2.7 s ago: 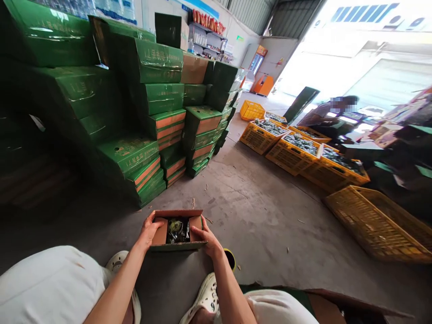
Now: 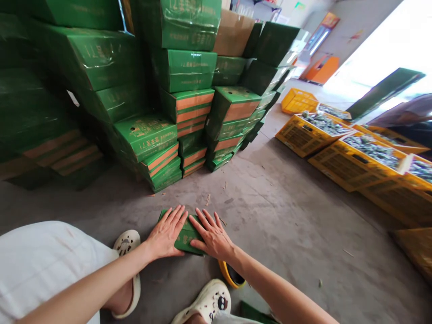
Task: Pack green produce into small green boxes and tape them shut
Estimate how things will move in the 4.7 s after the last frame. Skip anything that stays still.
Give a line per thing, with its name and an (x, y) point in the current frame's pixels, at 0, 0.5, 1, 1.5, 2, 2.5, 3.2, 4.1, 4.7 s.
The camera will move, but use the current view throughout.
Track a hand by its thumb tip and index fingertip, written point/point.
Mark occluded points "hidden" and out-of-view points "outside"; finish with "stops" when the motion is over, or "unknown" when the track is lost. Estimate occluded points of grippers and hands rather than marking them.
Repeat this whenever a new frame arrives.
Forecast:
small green cardboard box: (184, 232) (187, 234) (187, 232) (185, 232) (166, 234) (166, 234) (166, 234) (180, 232) (176, 233)
yellow-orange tape dispenser: (232, 271) (229, 268) (235, 233) (186, 220) (181, 223) (181, 223) (194, 228) stops
left hand: (186, 255)/(188, 214) (185, 257)/(190, 217) (187, 255)/(193, 218) (175, 249)/(180, 222) (160, 208)/(163, 216) (164, 214)/(164, 214) (141, 210)/(142, 210) (159, 223)/(156, 217) (160, 211)/(155, 200)
right hand: (189, 246)/(188, 218) (226, 269)/(232, 270) (236, 224)/(231, 235) (178, 220)/(190, 225) (175, 222)/(190, 224) (175, 222)/(187, 225) (186, 225)/(204, 230) (183, 224)/(203, 228) (183, 227)/(203, 229)

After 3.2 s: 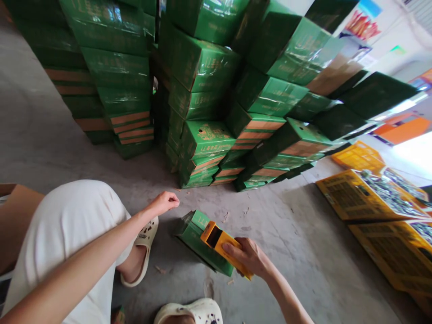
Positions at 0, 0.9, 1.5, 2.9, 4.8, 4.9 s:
small green cardboard box: (205, 243) (205, 243) (210, 245) (212, 245) (212, 248) (214, 248)
yellow-orange tape dispenser: (226, 248) (224, 247) (223, 248) (236, 261) (266, 273) (269, 275)
left hand: (179, 205)/(178, 205) (184, 222)/(181, 214) (194, 213)/(189, 200) (204, 257)/(220, 231) (202, 267)/(228, 241) (199, 259)/(225, 236)
right hand: (223, 243)/(236, 255) (219, 240)/(234, 253) (219, 243)/(235, 254) (234, 259)/(246, 270) (266, 269)/(272, 275) (267, 266)/(276, 278)

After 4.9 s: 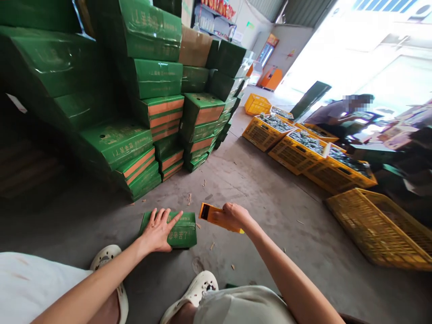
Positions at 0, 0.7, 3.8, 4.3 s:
small green cardboard box: (169, 230) (151, 228) (149, 238) (149, 238)
yellow-orange tape dispenser: (220, 218) (187, 229) (163, 223) (163, 225)
left hand: (166, 248)/(180, 214) (148, 211)/(149, 205) unknown
right hand: (214, 213)/(223, 217) (184, 223)/(197, 234) (158, 220)/(171, 228) (157, 221)/(172, 230)

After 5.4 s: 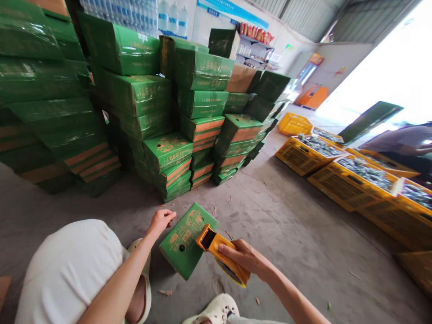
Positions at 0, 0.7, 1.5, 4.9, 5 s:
small green cardboard box: (188, 240) (193, 242) (191, 236) (185, 262) (185, 262)
yellow-orange tape dispenser: (223, 255) (225, 255) (234, 266) hidden (216, 273)
left hand: (178, 212)/(174, 219) (191, 240)/(186, 216) (186, 260)/(187, 222) (173, 291)/(187, 251) (173, 290)/(186, 251)
right hand: (217, 245)/(230, 259) (217, 249)/(228, 260) (227, 257)/(240, 270) unknown

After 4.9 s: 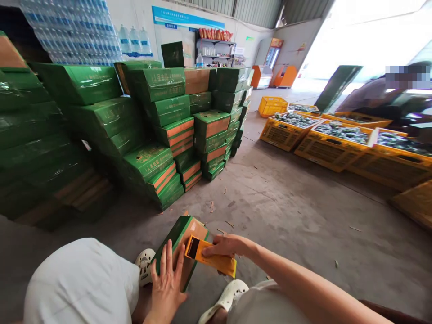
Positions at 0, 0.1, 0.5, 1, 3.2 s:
small green cardboard box: (180, 253) (179, 252) (186, 240) (184, 237) (202, 274)
yellow-orange tape dispenser: hidden (210, 255) (209, 242) (216, 249) (217, 259)
left hand: (179, 285)/(182, 244) (179, 284)/(181, 244) (179, 268)/(175, 228) (180, 262)/(170, 228) (204, 295)/(190, 253)

